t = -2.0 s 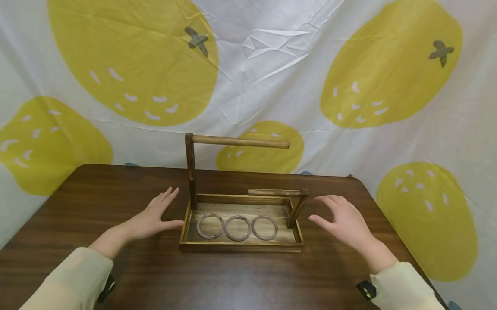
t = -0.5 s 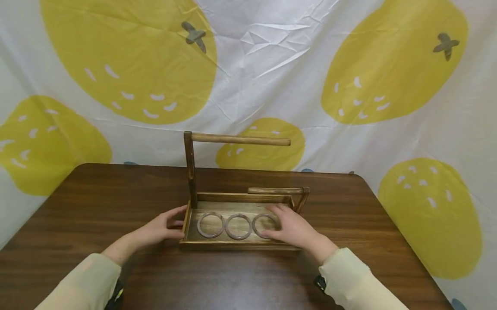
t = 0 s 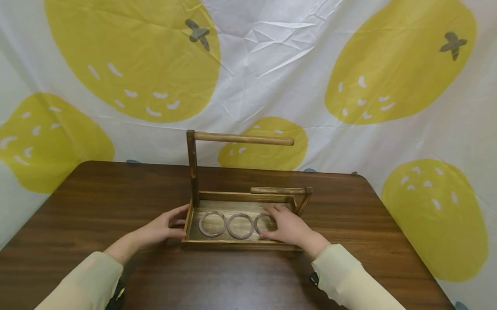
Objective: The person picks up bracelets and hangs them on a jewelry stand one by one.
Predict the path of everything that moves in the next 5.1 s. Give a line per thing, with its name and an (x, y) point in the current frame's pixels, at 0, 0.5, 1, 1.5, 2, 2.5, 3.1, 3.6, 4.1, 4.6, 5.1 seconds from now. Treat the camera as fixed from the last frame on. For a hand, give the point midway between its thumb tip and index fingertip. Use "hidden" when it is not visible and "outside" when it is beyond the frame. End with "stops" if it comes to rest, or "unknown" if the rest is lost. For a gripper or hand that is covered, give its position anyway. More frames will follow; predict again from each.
pale lilac bangle: (267, 225) (267, 225) (267, 225) (267, 224) (270, 223) (274, 222) (279, 219) (287, 211) (291, 202) (298, 186) (300, 169)
right hand: (264, 217) (262, 220) (263, 222) (264, 219) (266, 217) (269, 218) (273, 216) (282, 208) (288, 197) (295, 178) (298, 162)

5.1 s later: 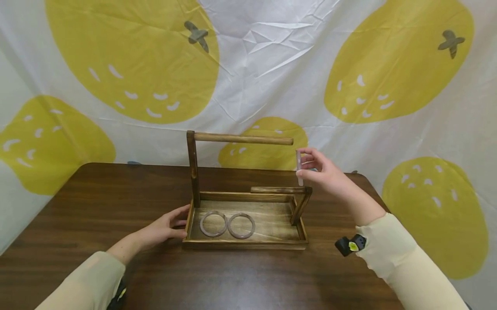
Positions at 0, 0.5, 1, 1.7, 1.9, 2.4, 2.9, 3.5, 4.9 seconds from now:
pale lilac bangle: (300, 168) (302, 158) (299, 151) (294, 143) (292, 140) (288, 136) (280, 132) (267, 131) (234, 135)
right hand: (298, 161) (300, 152) (297, 145) (292, 138) (290, 136) (286, 133) (278, 128) (265, 129) (236, 134)

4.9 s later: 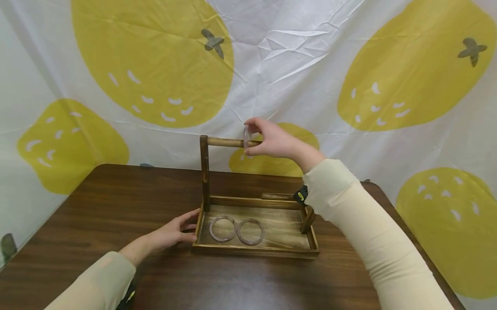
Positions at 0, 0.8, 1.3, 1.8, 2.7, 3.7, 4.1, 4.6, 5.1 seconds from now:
pale lilac bangle: (247, 140) (238, 148) stops
right hand: (248, 139) (240, 147) (238, 151) (237, 144) (257, 149) (255, 191) (250, 204) (244, 220) (247, 222)

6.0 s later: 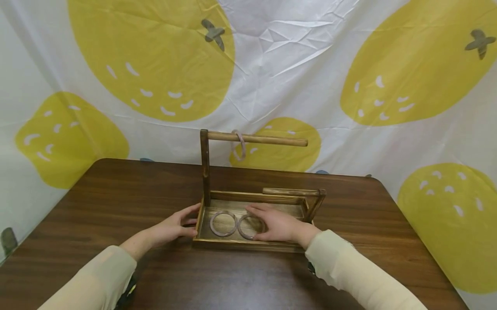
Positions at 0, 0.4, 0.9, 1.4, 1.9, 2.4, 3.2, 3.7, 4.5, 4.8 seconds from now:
pale lilac bangle: (251, 227) (251, 227) (251, 227) (251, 226) (250, 225) (246, 222) (238, 218) (235, 210) (242, 190) (249, 184)
right hand: (252, 218) (249, 221) (247, 224) (247, 222) (248, 218) (242, 217) (235, 213) (232, 205) (241, 186) (248, 181)

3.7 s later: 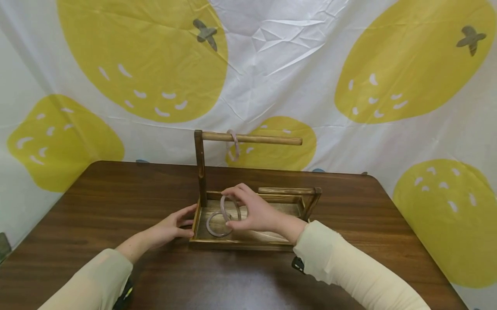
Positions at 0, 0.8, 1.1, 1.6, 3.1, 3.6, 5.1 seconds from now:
pale lilac bangle: (231, 210) (237, 190) (244, 184) (254, 179) (291, 170) (301, 166) (304, 145)
right hand: (228, 205) (236, 186) (243, 180) (253, 173) (290, 163) (301, 159) (302, 141)

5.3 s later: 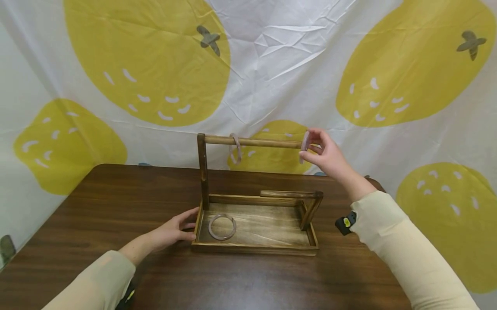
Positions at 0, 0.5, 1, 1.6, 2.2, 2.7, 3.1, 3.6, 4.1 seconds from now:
pale lilac bangle: (305, 146) (299, 143) (292, 139) (285, 138) (271, 139) (263, 140) (258, 143) (256, 146) (255, 148)
right hand: (303, 142) (296, 138) (290, 135) (281, 134) (270, 136) (263, 138) (257, 140) (254, 142) (254, 145)

